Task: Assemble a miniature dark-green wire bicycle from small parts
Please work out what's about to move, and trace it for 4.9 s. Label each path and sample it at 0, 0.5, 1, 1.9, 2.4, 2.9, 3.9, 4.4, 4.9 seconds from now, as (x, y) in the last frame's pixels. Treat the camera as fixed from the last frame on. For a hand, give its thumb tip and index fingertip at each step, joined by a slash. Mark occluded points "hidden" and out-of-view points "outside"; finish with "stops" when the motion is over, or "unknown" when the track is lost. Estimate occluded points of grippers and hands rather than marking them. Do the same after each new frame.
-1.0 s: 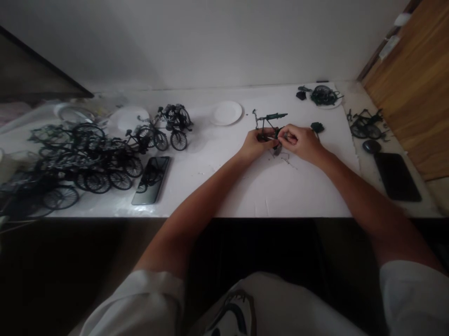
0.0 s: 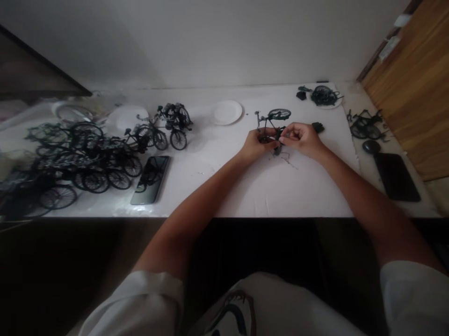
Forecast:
small thin screwdriver: (292, 134) (292, 133) (293, 134) (293, 133) (293, 133) (293, 133) (293, 134) (293, 133) (301, 118)
right hand: (280, 140)/(283, 136) (278, 140)/(284, 137) (278, 140)/(285, 136) (279, 142)/(284, 134) (280, 142)/(284, 134) (280, 142)/(284, 134) (279, 145)/(284, 138) (279, 143)/(285, 136) (293, 118)/(291, 109)

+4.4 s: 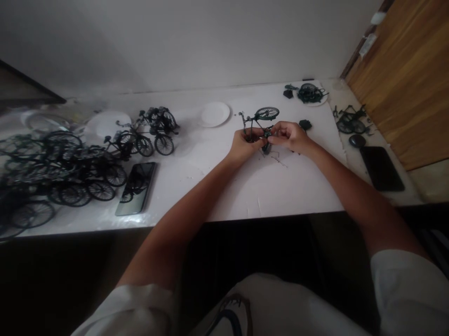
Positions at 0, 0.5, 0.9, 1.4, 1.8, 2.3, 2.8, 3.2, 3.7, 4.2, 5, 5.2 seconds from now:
dark-green miniature bicycle frame with rear wheel: (256, 128) (252, 124) stops
small thin screwdriver: (281, 132) (288, 116) (288, 122) (281, 127) (277, 133) (276, 136) (274, 134) (273, 134) (275, 132) (272, 134) stops
left hand: (268, 140)/(265, 135) (265, 135)/(260, 131) (261, 133)/(257, 128) (259, 132)/(256, 128) (260, 133)/(257, 128) (261, 134)/(259, 129) stops
right hand: (267, 142)/(274, 135) (279, 117)/(278, 107) (283, 115)/(276, 114) (271, 127)/(272, 125) (266, 135)/(264, 133) (266, 136)/(264, 136) (268, 136)/(268, 132) (271, 135)/(271, 132) (268, 131)/(274, 136) (267, 136)/(270, 134) (275, 132)/(265, 138) (266, 137)/(265, 137)

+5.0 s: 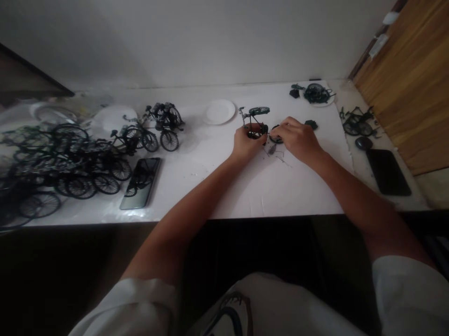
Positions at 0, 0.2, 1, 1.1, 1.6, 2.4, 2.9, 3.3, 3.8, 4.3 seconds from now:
right hand: (281, 132)/(271, 137) (271, 137)/(270, 137) (283, 132)/(269, 137) (283, 131)/(270, 136) (271, 135)/(276, 136) (275, 134)/(279, 140) (273, 133)/(276, 133) (273, 131)/(279, 136) (273, 134)/(275, 139) (272, 122)/(276, 140)

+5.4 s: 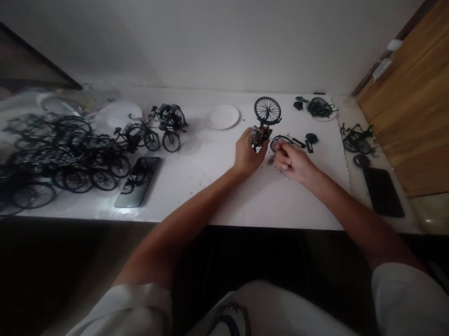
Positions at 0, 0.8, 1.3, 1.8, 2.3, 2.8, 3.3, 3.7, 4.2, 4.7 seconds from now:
right hand: (276, 133)/(278, 150) (277, 137)/(276, 153) (276, 135)/(279, 151) (275, 142)/(274, 149) (276, 137)/(273, 153) (274, 144)/(276, 148) (273, 141)/(273, 155) (275, 133)/(274, 151) (280, 132)/(277, 149) (281, 132)/(279, 146)

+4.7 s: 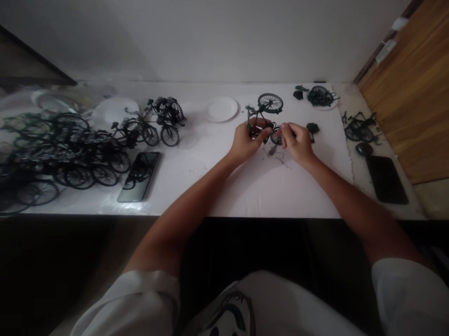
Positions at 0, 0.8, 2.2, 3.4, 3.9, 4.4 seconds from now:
small thin screwdriver: (282, 127) (283, 126) (284, 131) (278, 131) (279, 133) (275, 135)
left hand: (273, 128)/(268, 127) (271, 131)/(268, 129) (268, 126)/(267, 128) (260, 124)/(261, 115) (262, 125)/(262, 117) (265, 125)/(265, 118)
right hand: (281, 120)/(279, 136) (279, 125)/(279, 125) (274, 130)/(276, 131) (273, 132)/(273, 131) (272, 134)/(271, 133) (272, 136)/(271, 140)

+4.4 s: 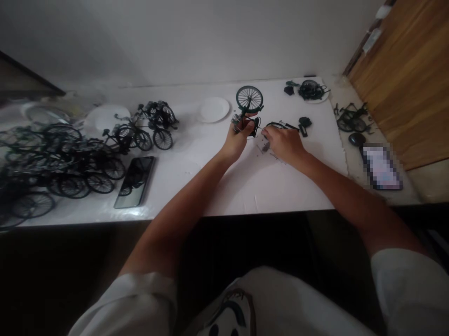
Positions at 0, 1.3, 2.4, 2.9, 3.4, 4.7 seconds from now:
small thin screwdriver: (268, 131) (267, 130) (278, 121) stops
left hand: (256, 122)/(255, 114) (256, 120)/(247, 119) (259, 126)/(252, 117) (254, 120)/(253, 115) (254, 116)/(254, 116) (261, 123)/(257, 123)
right hand: (264, 132)/(265, 137) (262, 128)/(261, 140) (264, 120)/(267, 124) (258, 127)/(265, 132) (258, 132)/(264, 132) (261, 127)/(267, 130)

